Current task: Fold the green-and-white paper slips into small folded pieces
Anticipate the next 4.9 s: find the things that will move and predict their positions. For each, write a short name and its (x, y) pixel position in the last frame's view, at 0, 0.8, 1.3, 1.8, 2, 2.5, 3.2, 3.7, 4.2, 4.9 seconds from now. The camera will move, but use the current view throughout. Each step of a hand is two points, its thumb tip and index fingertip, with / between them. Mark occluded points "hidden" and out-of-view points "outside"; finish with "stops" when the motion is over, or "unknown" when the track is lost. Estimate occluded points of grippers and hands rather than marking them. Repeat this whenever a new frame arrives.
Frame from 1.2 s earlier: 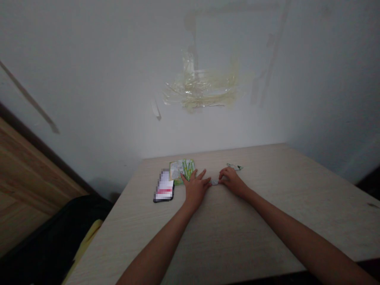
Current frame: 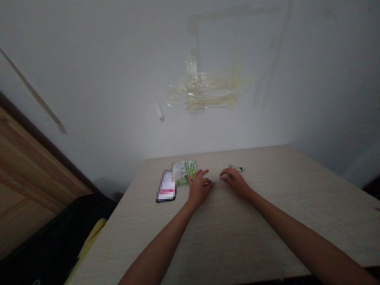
right hand: (222, 178)/(221, 177) (218, 181)/(217, 180) (218, 179)/(219, 182) (218, 180)/(218, 183) (218, 181)/(218, 184) (218, 181)/(219, 184) (219, 180)/(218, 184) (219, 181)/(219, 184) (219, 181)/(219, 185) (222, 178)/(221, 177)

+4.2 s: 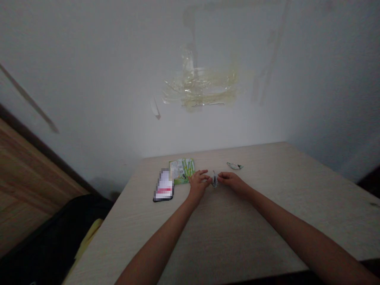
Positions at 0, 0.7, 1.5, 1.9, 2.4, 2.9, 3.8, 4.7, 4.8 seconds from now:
small folded green-and-white paper piece: (214, 180) (212, 178) (210, 176) (210, 175) (208, 171) (209, 173) (211, 178) (213, 184) (213, 183)
small folded green-and-white paper piece: (235, 166) (235, 166) (232, 167) (226, 169) (215, 180) (215, 182) (217, 179) stops
left hand: (210, 179)/(212, 180) (209, 176)/(209, 177) (207, 175)/(208, 176) (207, 174)/(209, 175) (204, 172)/(206, 172) (205, 173)/(207, 173) (209, 175)/(210, 176) (212, 178)/(212, 178) (212, 179)/(212, 178)
right hand: (217, 179)/(217, 183) (220, 176)/(219, 175) (235, 170)/(234, 163) (228, 172)/(227, 166) (220, 185)/(217, 178) (219, 186)/(218, 183) (219, 184)/(218, 176) (217, 183)/(215, 171) (218, 183)/(214, 170)

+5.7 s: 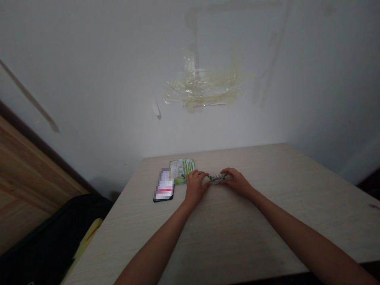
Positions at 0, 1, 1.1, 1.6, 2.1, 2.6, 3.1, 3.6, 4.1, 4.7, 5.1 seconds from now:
right hand: (223, 182)/(222, 173) (223, 182)/(221, 175) (223, 182)/(222, 175) (223, 183)/(222, 176) (223, 182)/(222, 177) (222, 182)/(220, 177) (221, 183)/(218, 179) stops

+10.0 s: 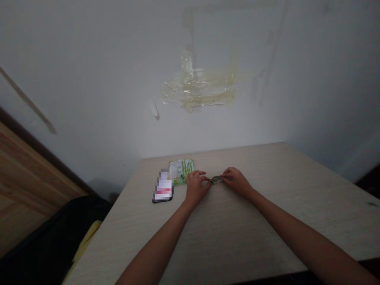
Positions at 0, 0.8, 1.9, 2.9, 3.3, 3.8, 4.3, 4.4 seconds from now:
small folded green-and-white paper piece: (216, 180) (216, 180) (216, 180) (224, 170) (232, 166) (233, 164) stops
small folded green-and-white paper piece: (217, 180) (216, 180) (217, 180) (224, 170) (232, 166) (233, 164) stops
right hand: (222, 178)/(220, 178) (221, 177)/(219, 178) (222, 175)/(223, 175) (227, 172)/(228, 173) (235, 169)/(235, 170) (236, 169)/(236, 169) stops

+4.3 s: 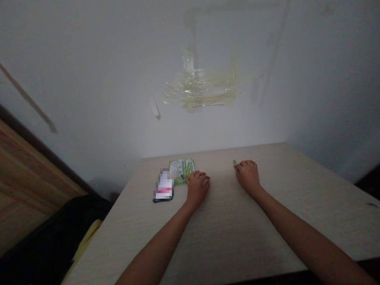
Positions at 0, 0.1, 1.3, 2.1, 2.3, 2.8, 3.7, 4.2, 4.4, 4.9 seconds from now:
flat green-and-white paper slip: hidden hidden hidden (183, 167) (186, 167) (188, 167) (189, 168) (202, 169) (207, 174) (214, 179)
left hand: (208, 181)/(210, 179) (208, 181)/(210, 179) (207, 181)/(209, 179) (197, 178)/(192, 172) (197, 178)/(196, 174) (197, 178)/(197, 173) (194, 176)/(195, 175) (209, 178)/(209, 179) (215, 183)/(215, 184) (212, 186)/(215, 183)
right hand: (238, 168)/(235, 168) (238, 169)/(235, 168) (219, 183)/(213, 181) (219, 183)/(213, 181) (219, 183)/(213, 181) (219, 183)/(213, 181) (219, 183)/(213, 181) (222, 180)/(214, 176) (222, 179)/(215, 174) (221, 183)/(219, 181)

